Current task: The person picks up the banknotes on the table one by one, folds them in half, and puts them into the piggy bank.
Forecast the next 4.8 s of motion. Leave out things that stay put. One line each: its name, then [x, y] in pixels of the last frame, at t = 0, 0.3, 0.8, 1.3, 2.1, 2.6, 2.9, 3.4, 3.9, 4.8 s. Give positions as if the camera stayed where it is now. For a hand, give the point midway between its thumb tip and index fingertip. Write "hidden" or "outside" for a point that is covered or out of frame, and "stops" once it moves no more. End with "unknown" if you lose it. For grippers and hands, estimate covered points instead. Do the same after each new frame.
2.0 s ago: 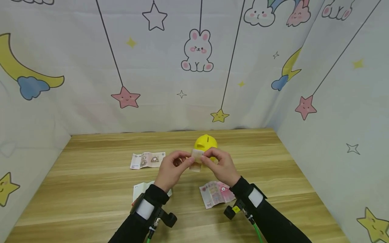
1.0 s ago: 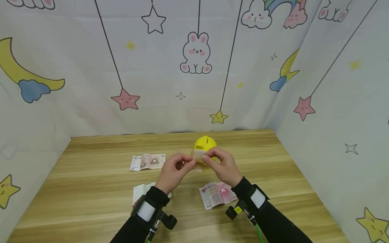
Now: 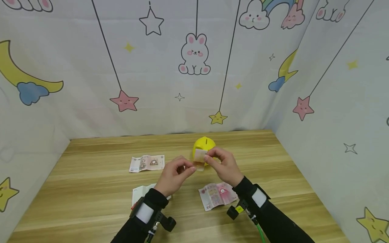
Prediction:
left hand: [192, 168] [191, 166] [191, 163] [193, 160] [193, 158] [193, 156] [192, 155] [194, 157] [195, 159] [194, 162]

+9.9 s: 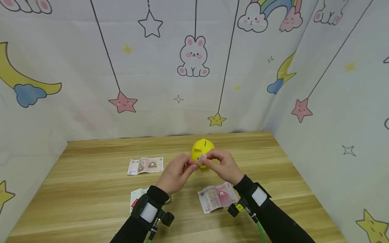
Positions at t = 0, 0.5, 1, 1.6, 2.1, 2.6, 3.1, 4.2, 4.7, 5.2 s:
folded pale pink banknote: [201, 160] [201, 160] [199, 160] [209, 144] [211, 137] [211, 137] [210, 138] [207, 138] stops
left hand: [192, 166] [192, 167] [190, 167] [188, 157] [195, 149] [199, 146] stops
right hand: [199, 161] [200, 157] [200, 158] [210, 141] [212, 135] [211, 134] [210, 133] [204, 135] [204, 142] [203, 141]

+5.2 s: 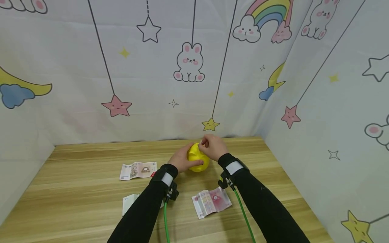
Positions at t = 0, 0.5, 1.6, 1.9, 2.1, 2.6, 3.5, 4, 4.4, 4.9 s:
pink 100-yuan banknote: [211, 202] [211, 202] [211, 202] [211, 202] [211, 202] [211, 202] [211, 202] [211, 202] [211, 204] [206, 192]
left hand: [195, 151] [195, 151] [195, 151] [195, 151] [195, 151] [195, 150] [175, 164] [170, 184] [167, 190] [167, 186]
right hand: [198, 145] [198, 145] [198, 146] [197, 145] [197, 146] [200, 144] [216, 171] [216, 185] [217, 189] [216, 177]

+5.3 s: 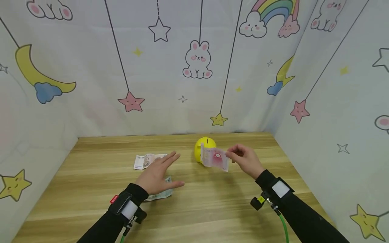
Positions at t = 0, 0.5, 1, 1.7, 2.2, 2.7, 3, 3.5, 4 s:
pink 100-yuan banknote: [214, 157] [201, 156] [197, 155] [193, 157] [194, 156] stops
left hand: [179, 167] [182, 159] [180, 157] [172, 154] [174, 155] [172, 153] [174, 155] [173, 154] [178, 153]
right hand: [223, 154] [213, 151] [208, 151] [206, 152] [209, 150] [211, 148] [211, 147] stops

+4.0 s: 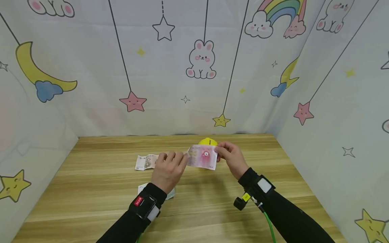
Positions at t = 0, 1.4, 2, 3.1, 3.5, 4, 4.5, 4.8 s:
pink 100-yuan banknote: [199, 156] [203, 153] [204, 153] [205, 149] [204, 154] [203, 160] stops
left hand: [181, 154] [195, 156] [197, 155] [200, 155] [194, 149] [194, 154] [192, 156] [192, 156]
right hand: [212, 148] [202, 150] [203, 148] [206, 147] [207, 149] [206, 153] stops

